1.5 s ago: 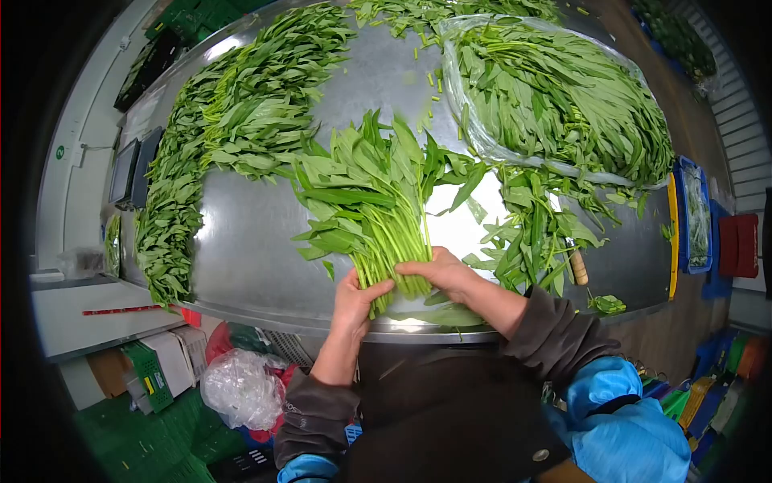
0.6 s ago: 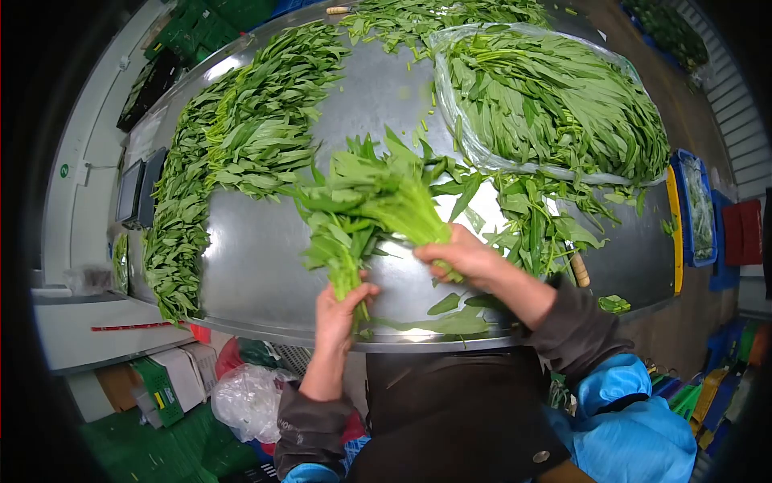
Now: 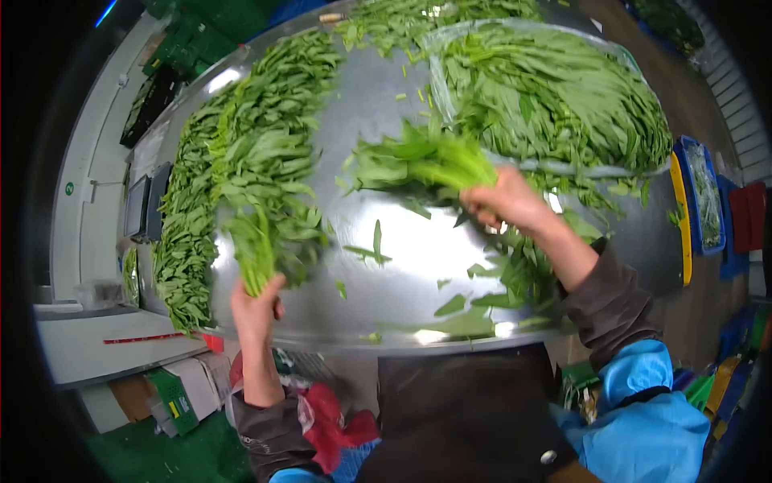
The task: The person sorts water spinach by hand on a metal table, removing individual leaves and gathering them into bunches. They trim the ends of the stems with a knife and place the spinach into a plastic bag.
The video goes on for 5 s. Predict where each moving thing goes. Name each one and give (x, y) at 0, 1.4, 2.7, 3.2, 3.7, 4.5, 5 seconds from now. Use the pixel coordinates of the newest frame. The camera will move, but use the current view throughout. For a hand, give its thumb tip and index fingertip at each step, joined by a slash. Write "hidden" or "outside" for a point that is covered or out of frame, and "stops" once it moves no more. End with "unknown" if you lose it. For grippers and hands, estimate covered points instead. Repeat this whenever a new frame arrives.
bunch of trimmed water spinach: (428, 164) (397, 206) (398, 212) (387, 208) (384, 212) stops
left hand: (286, 282)/(278, 278) (388, 271)/(389, 263) (404, 267)/(418, 253) (427, 271)/(435, 249) (440, 279)/(431, 251) (439, 275)/(436, 255) (438, 282)/(437, 256)
right hand: (464, 197)/(469, 200) (406, 271)/(400, 261) (422, 270)/(435, 249) (402, 241)/(401, 221) (401, 250)/(401, 243) (387, 261)/(389, 247) (403, 252)/(403, 248)

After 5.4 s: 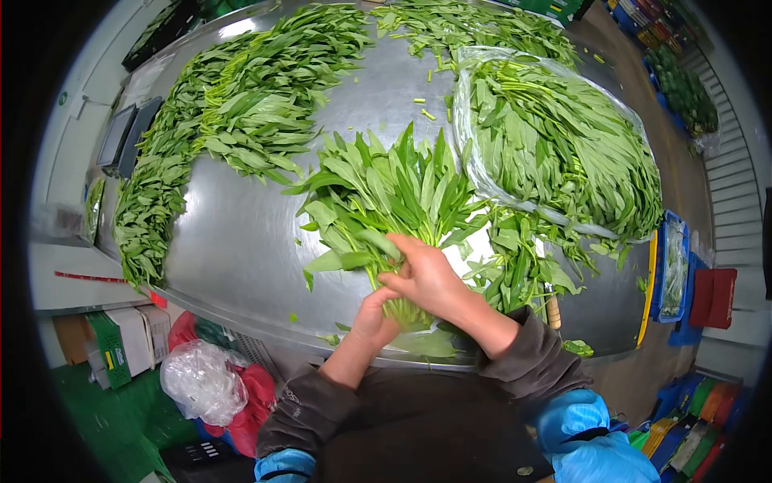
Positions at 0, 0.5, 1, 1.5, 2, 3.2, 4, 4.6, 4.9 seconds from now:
bunch of trimmed water spinach: (388, 217) (392, 218) (397, 221) (397, 222) (396, 224) (399, 218) (354, 254) (311, 229) (339, 251)
left hand: (400, 289)/(413, 272) (377, 262)/(409, 265) (387, 262)/(421, 270) (380, 260)/(412, 266) (385, 264)/(410, 270) (397, 274)/(421, 282) (403, 304)/(406, 289) (367, 276)/(367, 250) (385, 295)/(386, 283)
right hand: (391, 269)/(391, 247) (402, 296)/(386, 284) (414, 369)/(398, 368) (402, 304)/(397, 277) (398, 318)/(391, 313) (403, 307)/(399, 325) (406, 396)/(416, 392) (409, 348)/(407, 350) (396, 340)/(405, 343)

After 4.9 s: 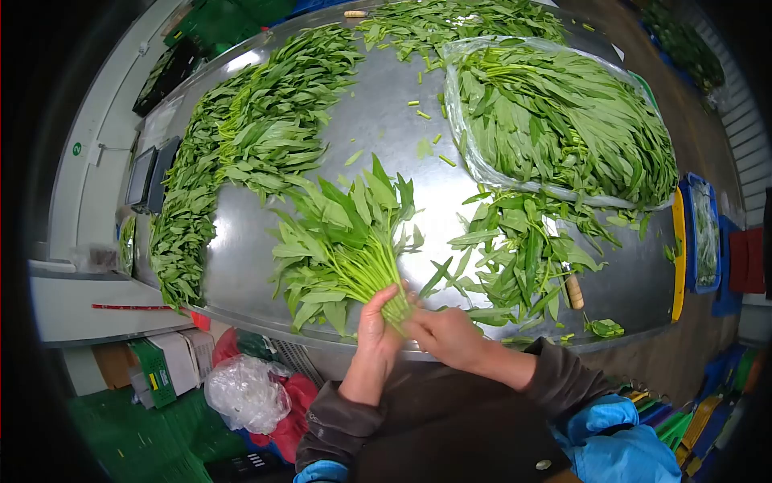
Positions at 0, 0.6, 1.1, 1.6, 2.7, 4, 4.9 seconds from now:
bunch of trimmed water spinach: (350, 251) (379, 250) (382, 248) (359, 243) (297, 229) (255, 189) (255, 189)
left hand: (395, 287)/(397, 277) (306, 291)/(304, 274) (313, 297)/(308, 283) (309, 294)/(304, 279) (256, 293)/(271, 276) (205, 186)/(203, 159) (347, 191)/(333, 163)
right hand: (405, 327)/(416, 331) (411, 360)/(419, 360) (391, 354)/(401, 350) (311, 321)/(299, 304) (260, 269)/(233, 239) (392, 207)/(394, 187) (570, 306)/(586, 291)

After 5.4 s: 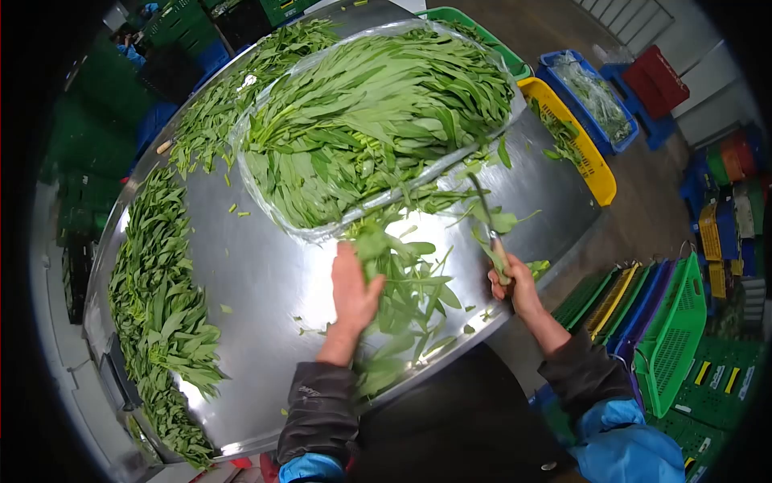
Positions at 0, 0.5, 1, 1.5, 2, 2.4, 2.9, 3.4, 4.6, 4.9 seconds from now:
curved knife with wooden handle: (493, 235) (459, 296) (420, 316) (386, 326) (407, 319) (535, 188) (476, 232) (454, 257) stops
pile of loose spinach leaf scraps: (408, 284) (421, 319) (421, 319) (426, 324) (450, 291) (561, 169) (570, 160) stops
bunch of untrimmed water spinach: hidden hidden hidden hidden hidden hidden (363, 117) (363, 117) (348, 120) (340, 121)
left hand: (383, 276)/(353, 245) (306, 332)/(289, 317) (292, 389)/(284, 396) (344, 364)/(337, 358) (303, 370)/(302, 361) (342, 363)/(337, 353) (350, 344)/(343, 334) (357, 321)/(349, 310) (335, 290)/(327, 278) (334, 288)/(326, 276)
right hand: (506, 266)/(491, 261) (470, 316)/(457, 315) (430, 338)/(416, 325) (398, 350)/(401, 331) (413, 340)/(407, 327) (542, 201)/(548, 200) (496, 251)/(493, 230) (362, 171)/(342, 143) (305, 131)/(277, 113) (305, 132)/(270, 102)

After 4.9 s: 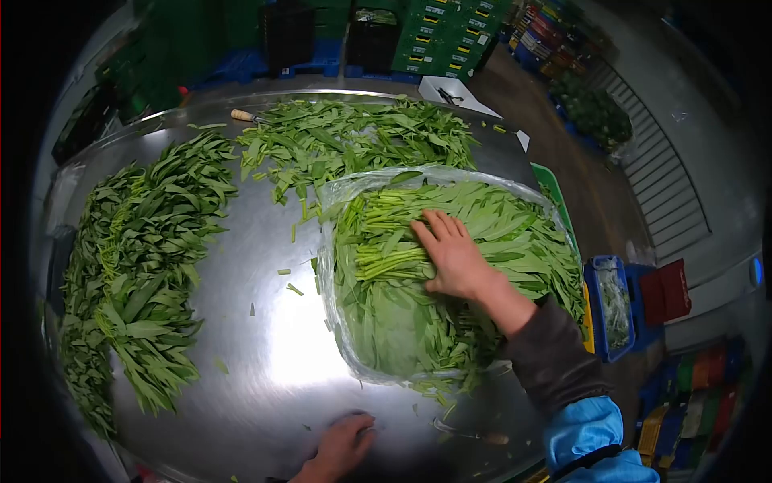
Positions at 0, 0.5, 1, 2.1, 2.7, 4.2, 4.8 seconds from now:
bunch of untrimmed water spinach: (440, 262) (441, 269) (437, 272) (451, 311) outside outside hidden
left hand: (375, 434)/(372, 421) (374, 434)/(370, 421) (408, 357)/(408, 333) (418, 341)/(409, 311) outside/(378, 458) outside outside
right hand: (427, 277)/(418, 221) (431, 297)/(423, 251) (422, 222)/(432, 198) (421, 337)/(431, 293) (410, 477)/(378, 459) (442, 464)/(447, 449) outside

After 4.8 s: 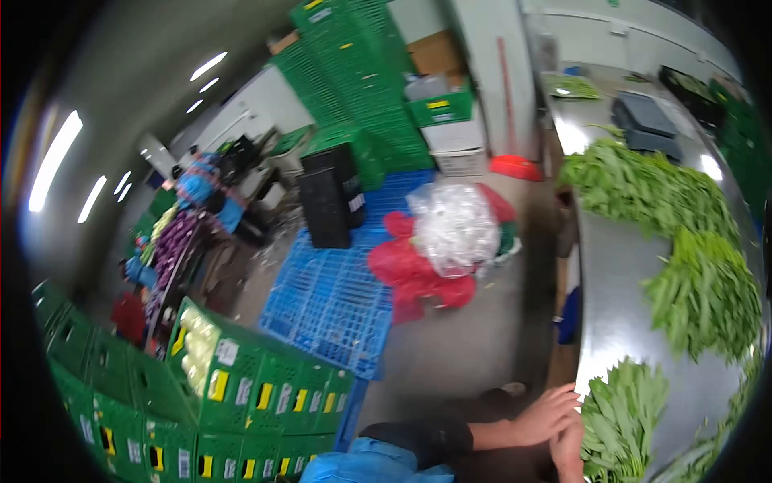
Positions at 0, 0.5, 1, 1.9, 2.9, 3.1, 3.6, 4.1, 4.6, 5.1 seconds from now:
left hand: (568, 420)/(579, 399) (501, 417)/(503, 401) (503, 433)/(503, 420) (445, 428)/(440, 429) (453, 434)/(451, 437) (449, 437)/(442, 439) (451, 431)/(444, 433) (448, 413)/(442, 415) (491, 382)/(484, 377) (618, 420)/(635, 397)
right hand: (553, 424)/(556, 415) (543, 406)/(545, 397) (537, 404)/(540, 398) (547, 374)/(550, 369) (544, 376)/(550, 373) (545, 375)/(552, 373) (544, 373)/(551, 372) (545, 379)/(552, 379) (539, 389)/(541, 383) outside

